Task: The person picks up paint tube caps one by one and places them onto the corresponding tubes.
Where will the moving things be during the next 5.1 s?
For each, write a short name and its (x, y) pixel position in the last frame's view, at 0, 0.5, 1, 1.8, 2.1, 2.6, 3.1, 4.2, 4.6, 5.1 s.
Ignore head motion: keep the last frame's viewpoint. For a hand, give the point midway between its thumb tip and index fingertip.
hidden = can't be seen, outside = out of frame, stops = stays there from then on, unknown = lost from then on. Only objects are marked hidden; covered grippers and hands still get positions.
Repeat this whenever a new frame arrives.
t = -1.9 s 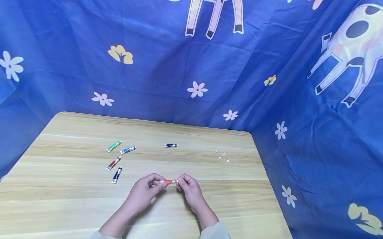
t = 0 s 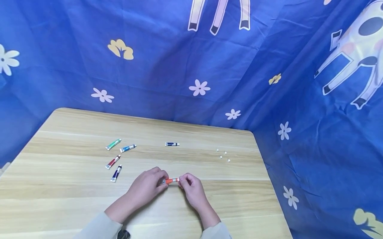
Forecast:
orange paint tube: (170, 181) (168, 177) (167, 173) (169, 165) (169, 163) (170, 160) (171, 155) (172, 151) stops
small white cap: (178, 179) (176, 176) (174, 173) (177, 166) (177, 163) (178, 160) (179, 155) (180, 151) stops
left hand: (158, 184) (155, 179) (153, 174) (157, 167) (158, 164) (159, 160) (160, 156) (161, 151) (151, 152) (126, 152)
right hand: (168, 181) (179, 178) (202, 175) (225, 167) (227, 164) (226, 160) (225, 158) (222, 158) stops

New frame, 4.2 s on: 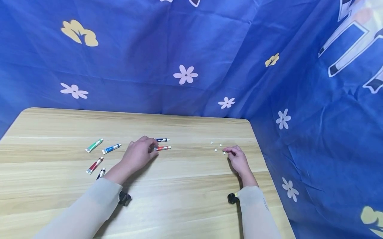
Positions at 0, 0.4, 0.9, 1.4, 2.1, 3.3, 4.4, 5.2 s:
red paint tube: (95, 165) (95, 165) (95, 165) (95, 165) (95, 164) (83, 161) (92, 165) (120, 168)
small white cap: (224, 153) (224, 153) (224, 153) (224, 153) (224, 153) (235, 148) (239, 145) (222, 159)
left hand: (147, 150) (135, 152) (105, 155) (85, 159) (79, 165) (68, 165) (75, 170) (103, 173)
right hand: (216, 152) (216, 153) (214, 154) (214, 154) (214, 153) (224, 147) (229, 147) (212, 160)

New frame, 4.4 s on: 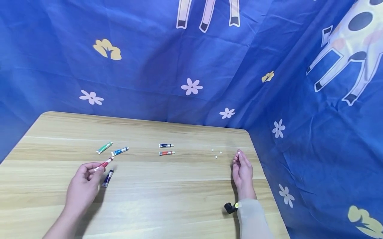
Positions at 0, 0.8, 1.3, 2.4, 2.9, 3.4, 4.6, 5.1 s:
red paint tube: (105, 164) (129, 168) (140, 176) (154, 183) (154, 184) (155, 184) (157, 186) (158, 186)
small white cap: (239, 151) (223, 163) (201, 167) (166, 180) (165, 181) (164, 183) (167, 185) (168, 186)
left hand: (90, 167) (115, 171) (126, 178) (141, 186) (141, 185) (142, 186) (144, 188) (144, 188)
right hand: (230, 153) (214, 164) (191, 168) (155, 181) (153, 182) (153, 184) (159, 179) (157, 187)

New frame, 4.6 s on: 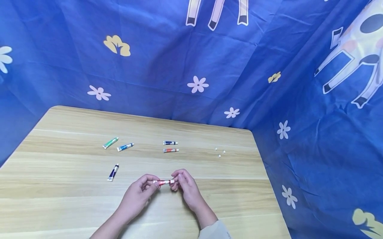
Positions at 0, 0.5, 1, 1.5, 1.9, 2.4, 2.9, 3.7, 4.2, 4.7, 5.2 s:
red paint tube: (163, 182) (163, 182) (163, 183) (164, 182) (165, 184) (165, 185) (167, 183) (171, 178) (170, 173) (169, 168) (169, 164)
small white cap: (172, 181) (172, 182) (172, 183) (173, 181) (174, 181) (174, 182) (176, 182) (179, 178) (177, 174) (176, 169) (177, 164)
left hand: (149, 183) (149, 184) (149, 184) (152, 185) (152, 187) (152, 188) (155, 185) (159, 180) (157, 175) (156, 169) (157, 164)
right hand: (164, 176) (161, 183) (162, 185) (163, 182) (163, 182) (163, 183) (165, 182) (172, 180) (189, 174) (204, 168) (216, 161)

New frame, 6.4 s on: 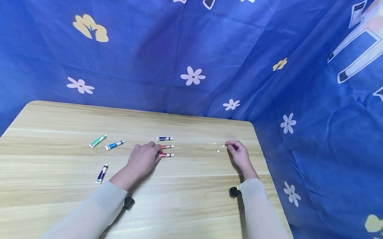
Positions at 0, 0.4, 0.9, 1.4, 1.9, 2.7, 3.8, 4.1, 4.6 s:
dark purple paint tube: (102, 174) (102, 174) (102, 174) (102, 174) (102, 174) (98, 170) (99, 164) (106, 165) (119, 170)
small white cap: (223, 146) (223, 146) (223, 146) (223, 146) (223, 146) (227, 144) (240, 144) (238, 148) (225, 159)
left hand: (151, 156) (151, 155) (136, 156) (92, 162) (87, 168) (86, 170) (83, 165) (89, 167) (103, 173)
right hand: (218, 145) (216, 145) (215, 145) (213, 146) (213, 146) (218, 143) (231, 144) (229, 148) (215, 158)

